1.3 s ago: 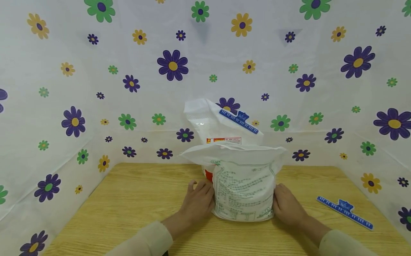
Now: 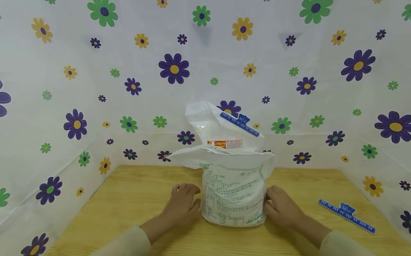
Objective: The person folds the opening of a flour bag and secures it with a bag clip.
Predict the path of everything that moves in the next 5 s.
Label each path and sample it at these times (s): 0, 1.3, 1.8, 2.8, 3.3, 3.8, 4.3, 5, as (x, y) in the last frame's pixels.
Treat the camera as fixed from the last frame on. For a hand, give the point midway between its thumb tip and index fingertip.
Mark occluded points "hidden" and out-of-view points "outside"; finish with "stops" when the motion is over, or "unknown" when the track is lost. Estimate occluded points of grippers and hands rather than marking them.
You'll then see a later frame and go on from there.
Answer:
white flour bag with green print: (233, 187) (233, 179) (234, 178) (234, 183) stops
left hand: (195, 191) (190, 124) (192, 121) (229, 136) (222, 140) stops
right hand: (254, 195) (259, 151) (261, 151) (252, 152) (244, 155) (239, 152) (244, 153) (272, 154)

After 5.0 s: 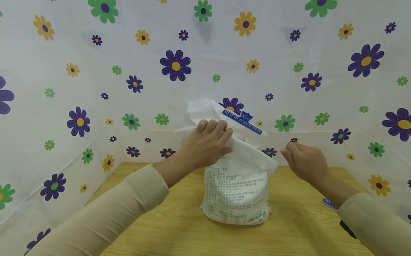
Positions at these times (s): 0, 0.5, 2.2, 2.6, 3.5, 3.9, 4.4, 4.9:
long blue bag clip: (333, 206) (333, 206) (343, 213) (334, 204) (302, 170) (295, 164) (284, 165) (276, 161)
left hand: (222, 140) (221, 141) (214, 139) (216, 138) (223, 139) (228, 141) (225, 140) (225, 138)
right hand: (275, 152) (292, 160) (326, 196) (317, 186) (295, 161) (290, 152) (280, 153) (271, 150)

